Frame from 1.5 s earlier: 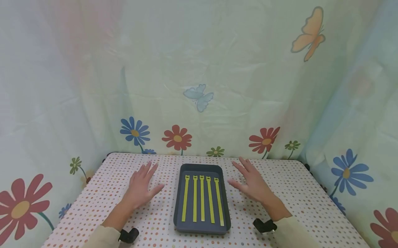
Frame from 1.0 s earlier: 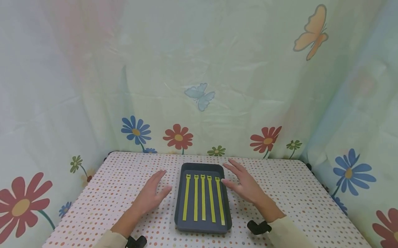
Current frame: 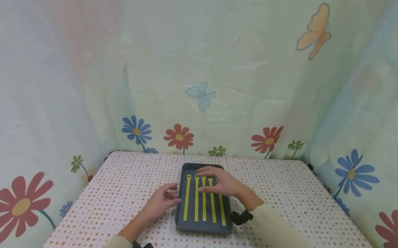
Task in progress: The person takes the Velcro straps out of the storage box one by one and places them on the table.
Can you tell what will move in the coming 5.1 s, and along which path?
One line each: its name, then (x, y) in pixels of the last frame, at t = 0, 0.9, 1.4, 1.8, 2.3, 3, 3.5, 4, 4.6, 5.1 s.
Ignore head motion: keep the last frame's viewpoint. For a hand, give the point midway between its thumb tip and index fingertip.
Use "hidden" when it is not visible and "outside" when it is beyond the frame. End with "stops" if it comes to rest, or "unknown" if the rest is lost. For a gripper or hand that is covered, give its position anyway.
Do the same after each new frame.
right hand: (206, 183) (198, 189) (196, 192) (195, 193) (195, 193) stops

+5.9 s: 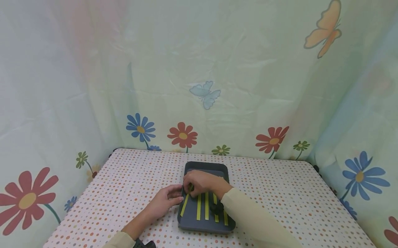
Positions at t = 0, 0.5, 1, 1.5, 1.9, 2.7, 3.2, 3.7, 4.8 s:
yellow Velcro strap: (188, 195) (186, 194) (186, 188) (192, 181) (199, 177) (204, 175) (205, 173) (209, 172) (220, 175)
right hand: (198, 195) (197, 192) (198, 186) (203, 181) (208, 178) (211, 174) (212, 170) (216, 167) (229, 167)

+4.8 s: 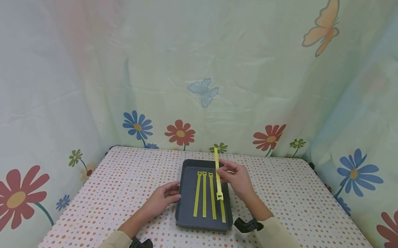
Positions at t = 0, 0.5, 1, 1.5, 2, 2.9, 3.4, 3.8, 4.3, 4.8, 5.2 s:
yellow Velcro strap: (218, 173) (223, 175) (227, 176) (231, 178) (235, 180) (241, 187) (241, 191) (241, 193) (239, 195) stops
right hand: (226, 165) (232, 166) (236, 167) (240, 169) (244, 172) (250, 179) (250, 185) (250, 187) (249, 189) stops

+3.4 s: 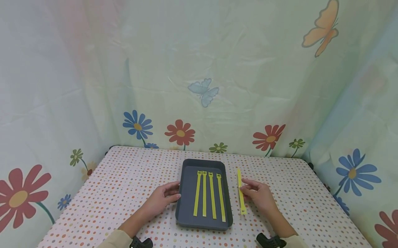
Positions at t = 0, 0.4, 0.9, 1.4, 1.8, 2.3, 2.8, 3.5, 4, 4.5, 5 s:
yellow Velcro strap: (241, 190) (240, 192) (239, 194) (238, 194) (238, 195) (239, 196) (239, 196) stops
right hand: (249, 184) (250, 187) (249, 189) (248, 190) (248, 190) (248, 190) (248, 189) (247, 187) (241, 182) (232, 180) (219, 182)

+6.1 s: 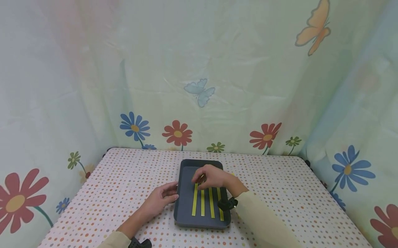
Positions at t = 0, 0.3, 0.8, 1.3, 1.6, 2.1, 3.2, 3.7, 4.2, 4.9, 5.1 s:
yellow Velcro strap: (195, 193) (195, 193) (195, 193) (195, 192) (195, 192) (193, 192) (191, 192) (191, 191) (191, 192) (189, 187) (188, 185)

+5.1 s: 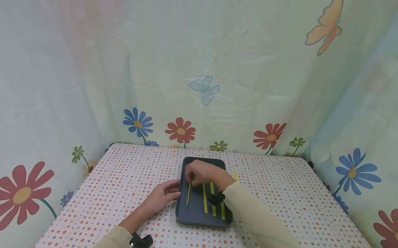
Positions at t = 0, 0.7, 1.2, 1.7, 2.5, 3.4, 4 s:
yellow Velcro strap: (190, 183) (190, 172) (191, 164) (196, 159) (199, 156) stops
yellow Velcro strap: (205, 192) (205, 192) (200, 195) (199, 195) stops
right hand: (200, 183) (199, 174) (200, 166) (205, 159) (209, 157) stops

